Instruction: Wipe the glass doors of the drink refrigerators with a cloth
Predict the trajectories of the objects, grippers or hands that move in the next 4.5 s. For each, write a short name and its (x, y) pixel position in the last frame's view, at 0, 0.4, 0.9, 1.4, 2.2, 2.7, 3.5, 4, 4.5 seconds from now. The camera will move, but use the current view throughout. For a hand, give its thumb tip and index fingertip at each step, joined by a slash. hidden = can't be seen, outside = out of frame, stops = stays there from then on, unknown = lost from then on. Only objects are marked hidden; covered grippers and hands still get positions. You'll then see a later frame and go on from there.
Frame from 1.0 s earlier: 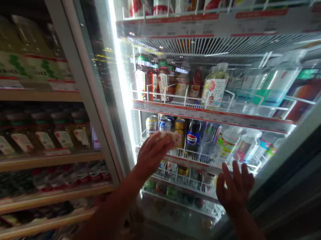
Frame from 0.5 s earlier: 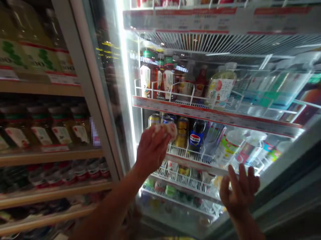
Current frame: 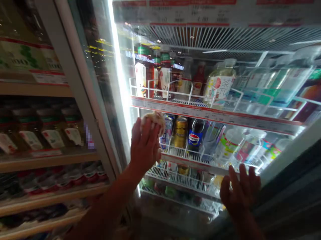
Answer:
crumpled off-white cloth: (153, 123) (169, 144) (162, 138) (157, 123) (182, 165) (173, 156) (184, 155) (183, 172) (185, 178)
left hand: (160, 145)/(167, 134) (167, 158)/(173, 151) (159, 153)/(167, 146) (153, 140)/(163, 132) (172, 169)/(183, 169) (165, 162)/(176, 161) (174, 162)/(186, 157) (170, 171)/(179, 169) (171, 173)/(180, 172)

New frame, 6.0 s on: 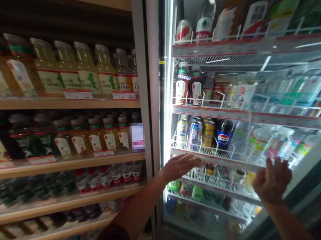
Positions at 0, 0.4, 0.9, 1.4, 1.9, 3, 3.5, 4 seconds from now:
crumpled off-white cloth: (196, 161) (196, 163) (204, 164) (198, 161) (195, 147) (183, 125) (181, 127) (188, 138)
left hand: (189, 162)/(196, 160) (187, 161)/(195, 161) (196, 165)/(202, 164) (194, 162)/(201, 160) (190, 152)/(197, 148) (183, 141)/(189, 134) (181, 142)/(187, 135) (185, 151)/(192, 146)

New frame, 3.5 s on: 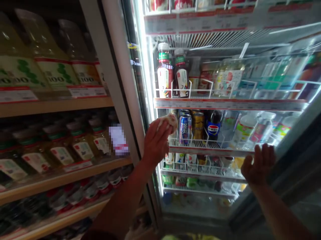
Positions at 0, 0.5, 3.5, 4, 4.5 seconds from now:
crumpled off-white cloth: (169, 124) (178, 136) (201, 167) (197, 163) (203, 171)
left hand: (170, 142)/(177, 134) (176, 151)/(183, 144) (192, 166)/(198, 164) (191, 163)/(198, 161) (196, 170)/(202, 169)

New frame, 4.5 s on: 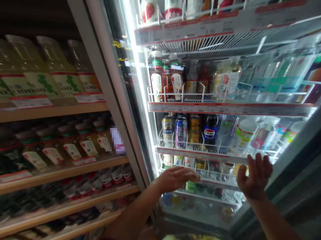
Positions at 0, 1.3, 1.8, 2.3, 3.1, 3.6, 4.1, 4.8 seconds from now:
crumpled off-white cloth: (193, 176) (170, 124) (176, 148) (168, 146) (179, 142) (190, 148) (196, 154) (242, 132)
left hand: (186, 175)/(193, 174) (173, 144)/(176, 136) (177, 161)/(179, 156) (169, 157)/(172, 149) (169, 154)/(168, 144) stops

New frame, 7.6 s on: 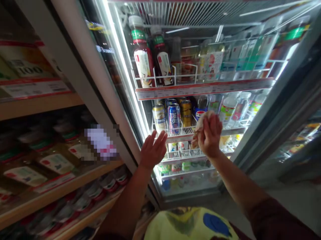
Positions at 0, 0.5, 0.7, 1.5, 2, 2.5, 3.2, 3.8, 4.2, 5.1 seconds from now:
crumpled off-white cloth: (203, 123) (222, 120) (209, 116) (242, 122) (258, 117) (239, 119) (201, 148) (203, 112) (205, 103) (211, 81)
left hand: (164, 144)/(169, 135) (164, 144)/(168, 135) (165, 144)/(169, 135) (163, 144)/(168, 134) (161, 144)/(163, 133) (163, 144)/(157, 132) (206, 157)/(206, 146) (214, 120)/(214, 103) unknown
right hand: (200, 133)/(204, 122) (217, 128)/(226, 115) (204, 128)/(210, 115) (233, 129)/(240, 118) (247, 124)/(259, 112) (235, 127)/(236, 115) (215, 148)/(210, 138) (237, 138)/(244, 126) (235, 139)/(245, 129) (234, 139)/(244, 129)

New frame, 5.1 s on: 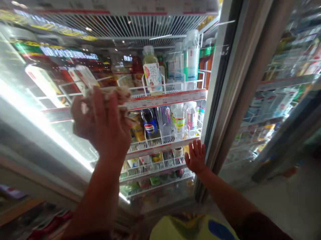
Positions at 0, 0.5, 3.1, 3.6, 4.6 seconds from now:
crumpled off-white cloth: (104, 107) (105, 118) hidden (84, 111) (91, 130)
left hand: (132, 123)/(126, 103) (120, 134)/(123, 119) unknown

